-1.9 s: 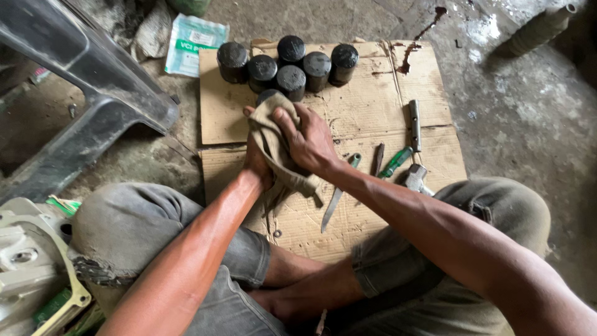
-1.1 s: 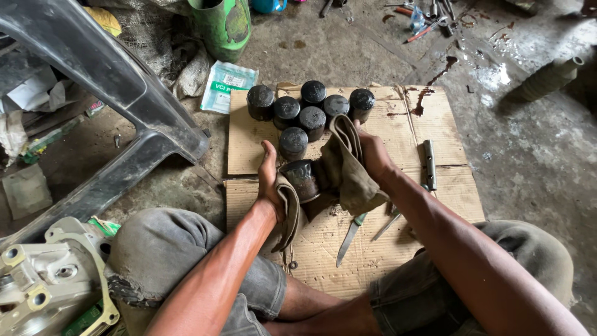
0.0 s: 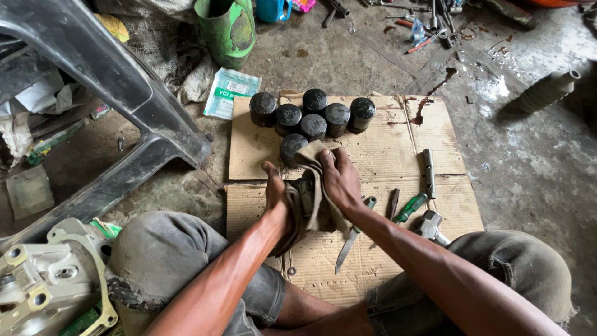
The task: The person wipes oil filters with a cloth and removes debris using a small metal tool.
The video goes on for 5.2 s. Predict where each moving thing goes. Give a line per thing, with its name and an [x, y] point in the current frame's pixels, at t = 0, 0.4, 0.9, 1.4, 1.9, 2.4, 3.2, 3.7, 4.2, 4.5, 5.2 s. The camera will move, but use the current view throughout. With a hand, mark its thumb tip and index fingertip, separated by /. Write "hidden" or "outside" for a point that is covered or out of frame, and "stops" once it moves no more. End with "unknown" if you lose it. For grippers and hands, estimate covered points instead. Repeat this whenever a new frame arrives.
olive-brown cloth rag: [315, 194] [308, 209] [322, 191] [298, 196] [321, 195] [331, 199] [342, 193] [314, 182] [312, 194] [303, 194] [320, 183]
black oil filter with printed label: [302, 191] [303, 193] [303, 195] [303, 190] [303, 185] [322, 216] [346, 230] [298, 177] [298, 179] stops
left hand: [267, 163]/[303, 187] [275, 151]/[311, 165] [262, 148]/[307, 161] [265, 153]/[310, 161] [277, 145]/[298, 155] [309, 160]/[308, 193] [311, 171]/[344, 187] [265, 159]/[309, 160] [268, 149]/[294, 157] [261, 152]/[295, 160] [269, 151]/[309, 157]
right hand: [327, 150]/[327, 160] [315, 157]/[315, 166] [336, 142]/[323, 154] [301, 160]/[311, 162] [328, 150]/[314, 155] [323, 153]/[333, 159] [368, 140]/[364, 153] [323, 157]/[314, 148] [295, 162]/[313, 149] [295, 164]/[310, 154] [325, 137]/[321, 141]

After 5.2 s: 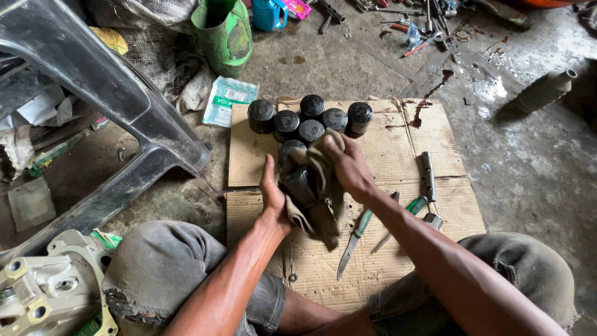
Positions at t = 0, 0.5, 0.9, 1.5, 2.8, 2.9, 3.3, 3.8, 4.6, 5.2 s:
olive-brown cloth rag: [319, 187] [301, 188] [309, 195] [313, 186] [331, 185] [330, 186] [338, 175] [311, 203] [329, 188] [317, 198]
black oil filter with printed label: [298, 187] [291, 183] [285, 180] [286, 172] [313, 191] [312, 189] [301, 179] stops
left hand: [267, 156]/[307, 161] [275, 150]/[305, 161] [269, 144]/[307, 163] [268, 137]/[290, 151] [302, 149]/[324, 160] [301, 152]/[329, 168] [289, 152]/[313, 162] [289, 158]/[320, 169] [277, 145]/[309, 160] [275, 151]/[303, 165]
right hand: [323, 141]/[319, 145] [298, 197]/[291, 140] [307, 196]/[291, 142] [312, 156]/[308, 167] [343, 127]/[327, 144] [347, 125]/[327, 141] [346, 122]/[333, 138] [307, 163]/[315, 167] [348, 143]/[329, 155] [299, 178]/[300, 174]

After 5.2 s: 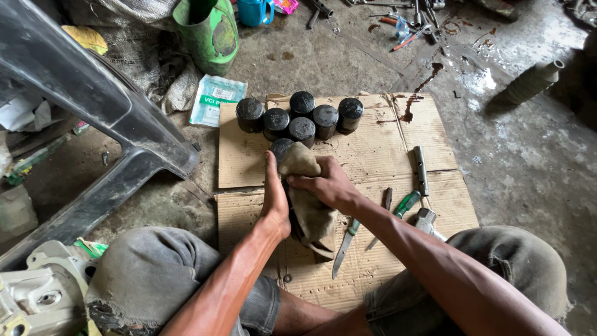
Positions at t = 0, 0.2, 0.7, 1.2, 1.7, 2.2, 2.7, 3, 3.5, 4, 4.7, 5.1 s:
olive-brown cloth rag: [311, 201] [311, 202] [332, 178] [299, 184] [324, 203] [316, 217] [312, 226] [308, 226] [317, 224] [320, 222] [324, 224] [327, 248]
black oil filter with printed label: [294, 187] [294, 187] [293, 188] [295, 184] [296, 180] [289, 175] [287, 190] [286, 192] [297, 181] [285, 177] [286, 177] [275, 161]
left hand: [266, 155]/[295, 167] [269, 156]/[302, 168] [280, 155]/[300, 164] [281, 163]/[300, 168] [277, 157]/[302, 164] [273, 153]/[281, 172] [297, 174]/[308, 188] [291, 174]/[297, 185] [287, 158]/[291, 163] [274, 152]/[288, 158] [273, 152]/[281, 155] [262, 144]/[275, 147]
right hand: [291, 182]/[293, 177] [301, 173]/[297, 163] [356, 124]/[341, 126] [287, 196]/[288, 168] [326, 163]/[335, 149] [308, 153]/[300, 148] [325, 218]/[301, 212] [321, 214]/[296, 210] [321, 186]/[314, 197] [305, 190]/[302, 160] [319, 173]/[313, 166] [316, 218]/[297, 221]

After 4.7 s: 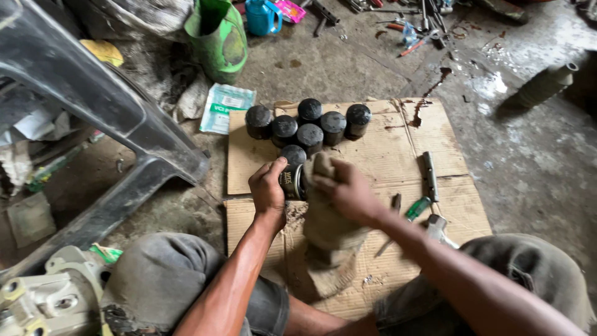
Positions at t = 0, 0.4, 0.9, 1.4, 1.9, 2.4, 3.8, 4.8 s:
olive-brown cloth rag: [330, 229] [334, 253] [339, 239] [339, 239] [339, 239] [331, 232] [330, 209] [327, 211]
black oil filter with printed label: [292, 182] [281, 167] [288, 179] [287, 179] [288, 179] [282, 177] [316, 187] [305, 189]
left hand: [279, 158]/[287, 160] [267, 149]/[281, 152] [275, 156]/[282, 160] [273, 158]/[280, 162] [274, 158]/[280, 163] [268, 160]/[272, 172] [311, 182]/[319, 184] [307, 191]/[317, 191]
right hand: [324, 177]/[318, 171] [322, 222]/[303, 226] [310, 194]/[315, 171] [306, 186]/[312, 185] [308, 191]/[310, 186] [310, 187]/[308, 184] [325, 141]/[328, 149] [323, 150]/[325, 157]

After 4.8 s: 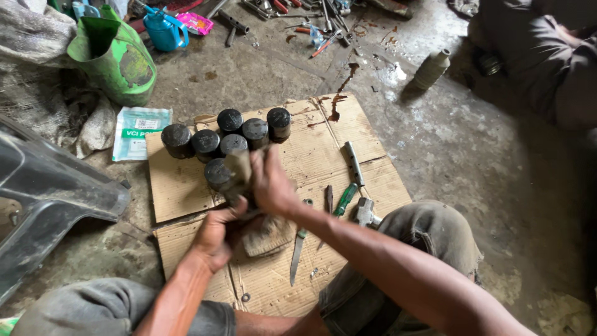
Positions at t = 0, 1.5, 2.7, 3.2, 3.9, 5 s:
olive-brown cloth rag: [261, 217] [275, 212] [341, 193] [336, 192] [311, 189] [327, 214]
black oil filter with printed label: [241, 198] [250, 200] [143, 197] [144, 198] [143, 202] [129, 212]
grimy black oil filter: [218, 174] [218, 174] [218, 174] [218, 174] [218, 174] [208, 180]
left hand: [242, 199]/[254, 198] [247, 200]/[254, 182] [155, 219]/[142, 179] [166, 211]/[145, 177] [167, 216]/[151, 174] [216, 174]/[195, 153]
right hand: [250, 155]/[256, 162] [280, 136]/[281, 136] [315, 146]/[321, 143] [308, 146]/[328, 142] [312, 186]/[293, 142] [306, 196]/[305, 188]

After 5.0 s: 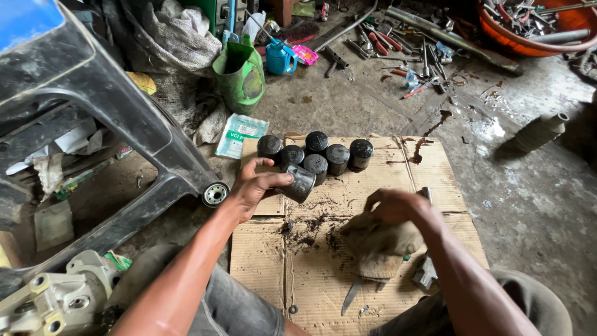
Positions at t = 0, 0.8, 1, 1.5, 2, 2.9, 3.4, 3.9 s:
olive-brown cloth rag: [381, 243] [356, 216] [350, 221] [355, 213] [365, 189] [334, 206] [345, 205] [354, 227]
grimy black oil filter: [297, 183] [279, 186] [281, 185] [278, 183] [263, 170] [297, 197] [305, 201] [316, 202]
left hand: [290, 180]/[274, 159] [274, 171]/[277, 183] [275, 172]/[277, 184] [274, 170]/[275, 179] [255, 159]/[256, 170] [295, 178]/[296, 196] [309, 184]/[300, 211] [329, 218]/[315, 199]
right hand: [363, 220]/[363, 213] [375, 178]/[366, 173] [352, 189]/[354, 196] [368, 183]/[357, 177] [389, 161]/[373, 166] [371, 175]/[358, 186] [351, 180]/[340, 194] [331, 188]/[322, 203]

